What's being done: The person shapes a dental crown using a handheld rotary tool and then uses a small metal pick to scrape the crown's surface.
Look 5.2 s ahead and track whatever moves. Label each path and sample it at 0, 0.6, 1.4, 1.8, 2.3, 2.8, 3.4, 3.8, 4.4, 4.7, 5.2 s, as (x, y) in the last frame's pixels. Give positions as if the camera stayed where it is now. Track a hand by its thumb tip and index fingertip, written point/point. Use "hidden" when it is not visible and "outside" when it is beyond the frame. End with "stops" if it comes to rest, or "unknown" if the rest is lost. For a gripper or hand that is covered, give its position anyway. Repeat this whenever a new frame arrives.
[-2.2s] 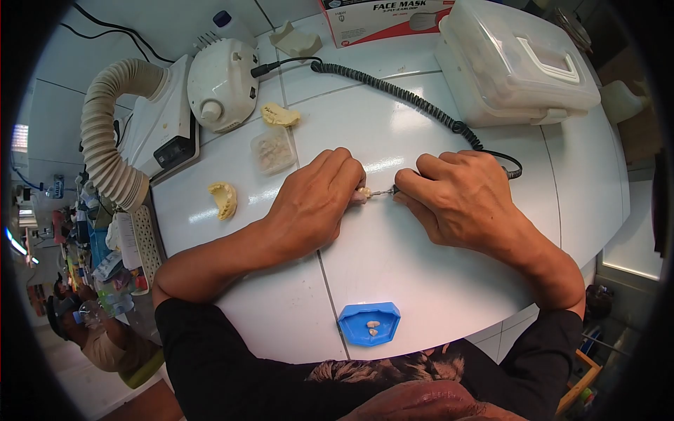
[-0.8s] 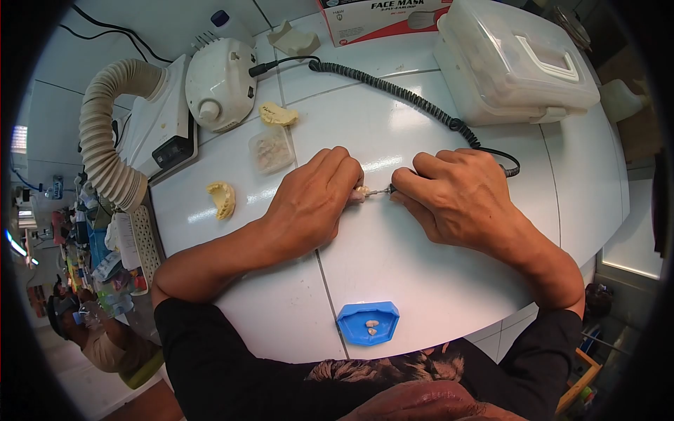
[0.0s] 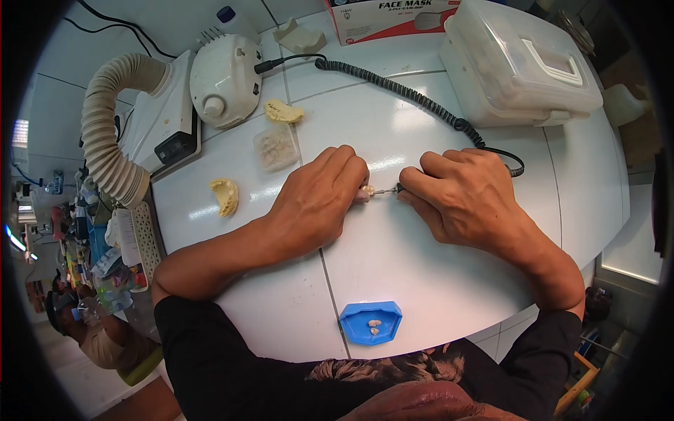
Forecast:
corded rotary dental handpiece: (399, 187) (399, 188) (398, 185) (399, 186) (397, 187) (398, 188) (400, 187) (400, 188) (403, 173) (410, 165) (413, 164)
left hand: (354, 192)/(355, 182) (351, 192)/(356, 182) (351, 192)/(356, 182) (347, 194)/(356, 182) (346, 192)/(354, 183) (345, 193)/(353, 184) (344, 193)/(353, 184) (343, 193)/(353, 183) (354, 192)/(360, 180) (357, 197)/(367, 175) (355, 194)/(363, 181)
right hand: (408, 193)/(424, 188) (408, 193)/(424, 189) (408, 192)/(420, 185) (408, 194)/(421, 186) (407, 195)/(420, 187) (408, 194)/(420, 188) (409, 193)/(425, 188) (407, 195)/(421, 187) (408, 180)/(426, 176) (412, 172)/(432, 172) (415, 171)/(434, 171)

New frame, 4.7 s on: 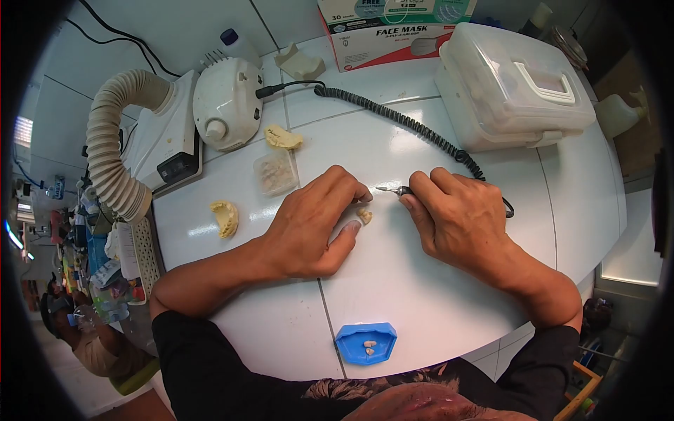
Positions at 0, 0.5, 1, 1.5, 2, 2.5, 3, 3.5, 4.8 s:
corded rotary dental handpiece: (404, 192) (407, 191) (410, 194) (403, 211) (398, 214) (393, 218) stops
left hand: (353, 223)/(363, 202) (352, 219)/(359, 207) (351, 213)/(346, 203) (362, 219)/(366, 200) (363, 232)/(362, 212) (363, 236)/(362, 218) (366, 241)/(363, 225) stops
right hand: (407, 199)/(426, 199) (409, 197)/(428, 198) (411, 201)/(428, 200) (403, 217)/(423, 213) (397, 223)/(420, 219) (393, 228)/(416, 222) stops

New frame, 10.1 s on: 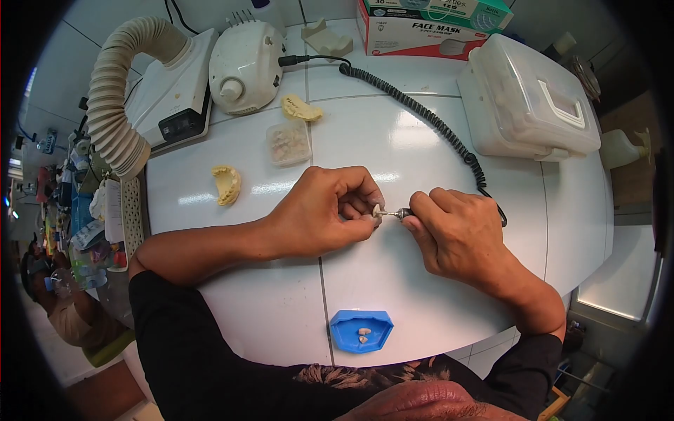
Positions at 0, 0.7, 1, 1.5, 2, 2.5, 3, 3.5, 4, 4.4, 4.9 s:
small ivory dental crown: (377, 210) (376, 211) (380, 201) (375, 187) (378, 185) (378, 196) (376, 199) stops
corded rotary dental handpiece: (404, 214) (404, 213) (416, 198) (423, 188) (419, 194) (413, 200) stops
left hand: (369, 226)/(374, 210) (371, 226)/(374, 210) (376, 213)/(382, 195) (368, 197)/(384, 190) (369, 192)/(380, 186) (366, 197)/(372, 194) (366, 202)/(369, 198) (362, 204)/(366, 199) stops
right hand: (407, 221)/(425, 217) (406, 218)/(425, 215) (417, 201)/(433, 204) (425, 190)/(440, 197) (420, 197)/(435, 199) (412, 208)/(431, 205) stops

